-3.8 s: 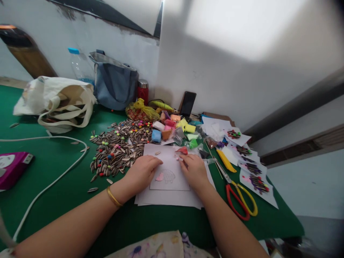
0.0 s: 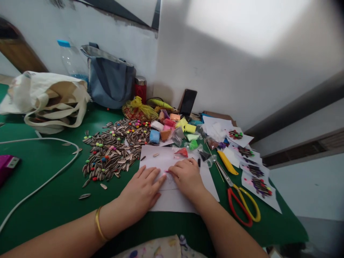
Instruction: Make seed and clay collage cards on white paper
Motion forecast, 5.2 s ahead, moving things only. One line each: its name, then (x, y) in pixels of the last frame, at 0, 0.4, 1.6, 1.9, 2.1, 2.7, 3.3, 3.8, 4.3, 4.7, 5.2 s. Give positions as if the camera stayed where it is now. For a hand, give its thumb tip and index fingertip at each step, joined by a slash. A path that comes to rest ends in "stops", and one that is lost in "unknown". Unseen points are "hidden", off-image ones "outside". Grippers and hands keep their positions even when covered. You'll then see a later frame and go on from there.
pink plastic clay sculpting tool: (170, 172) (169, 173) (171, 170) (171, 170) (171, 170) (173, 172) (177, 182) (173, 189) (174, 190) (176, 168) (176, 168)
right hand: (172, 171)/(168, 172) (171, 172)/(168, 174) (173, 169)/(171, 170) (173, 169)/(171, 170) (173, 170)/(171, 170) (178, 174)/(172, 174) (173, 180)/(172, 180) (169, 181)/(169, 183) (171, 179)/(169, 181) (187, 152)/(182, 153) (182, 105)/(192, 107)

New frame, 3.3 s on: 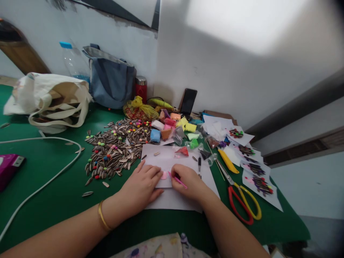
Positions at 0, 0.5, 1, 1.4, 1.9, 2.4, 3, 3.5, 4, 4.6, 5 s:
pink plastic clay sculpting tool: (178, 180) (174, 187) (175, 188) (176, 168) stops
right hand: (174, 178)/(173, 179) (170, 179)/(170, 181) (172, 178)/(170, 179) (188, 150)/(183, 152) (182, 104)/(192, 107) (180, 104)/(192, 103) (183, 110)/(192, 106) (187, 108)/(188, 108) (185, 109)/(188, 109) (184, 108)/(188, 109) (188, 107)/(188, 108)

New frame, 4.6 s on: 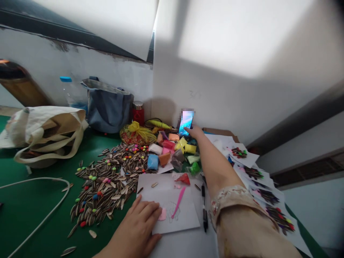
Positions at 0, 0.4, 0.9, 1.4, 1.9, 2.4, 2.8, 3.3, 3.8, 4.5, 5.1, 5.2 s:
pink plastic clay sculpting tool: (178, 203) (178, 203) (178, 203) (178, 203) (178, 203) (176, 201) (189, 196) (189, 196) (190, 202) (181, 208) stops
left hand: (155, 232)/(164, 212) (155, 232)/(164, 212) (156, 231)/(164, 212) (158, 229)/(164, 212) (157, 228)/(164, 214) (155, 226)/(163, 212) (152, 225)/(164, 212) (156, 225)/(163, 211) (161, 236)/(170, 228) (163, 240)/(167, 211) (166, 240)/(169, 211) (166, 240)/(169, 210)
right hand: (184, 128)/(188, 128) (187, 126)/(188, 127) (192, 124)/(193, 124) (183, 176)/(179, 174) (182, 196)/(177, 193) (185, 194)/(183, 195) (189, 197)/(187, 198) (183, 201)/(185, 201) (181, 201)/(179, 200) (177, 208)/(174, 208) (178, 211)/(174, 211) (179, 211)/(174, 211)

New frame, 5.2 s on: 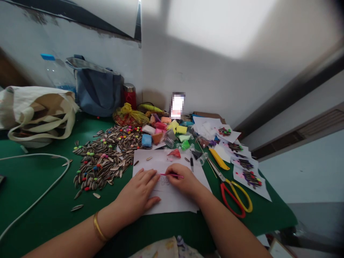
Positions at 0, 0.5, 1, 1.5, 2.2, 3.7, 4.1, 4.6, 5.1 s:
pink plastic clay sculpting tool: (172, 175) (171, 174) (171, 172) (171, 172) (172, 172) (162, 180) (165, 177) (163, 179) (162, 179)
left hand: (159, 198)/(161, 177) (160, 197)/(161, 177) (159, 195)/(160, 176) (160, 195)/(160, 176) (153, 191)/(157, 178) (152, 190)/(156, 176) (153, 189)/(156, 176) stops

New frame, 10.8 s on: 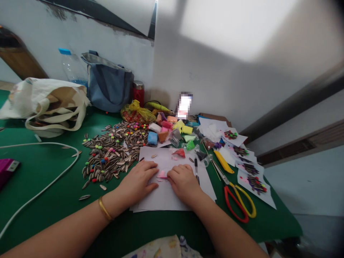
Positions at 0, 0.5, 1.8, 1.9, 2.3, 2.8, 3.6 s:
left hand: (155, 184)/(160, 172) (156, 184)/(160, 172) (155, 184)/(160, 176) (155, 184)/(160, 176) (155, 183)/(160, 177) (156, 184)/(160, 176) (158, 181)/(157, 184)

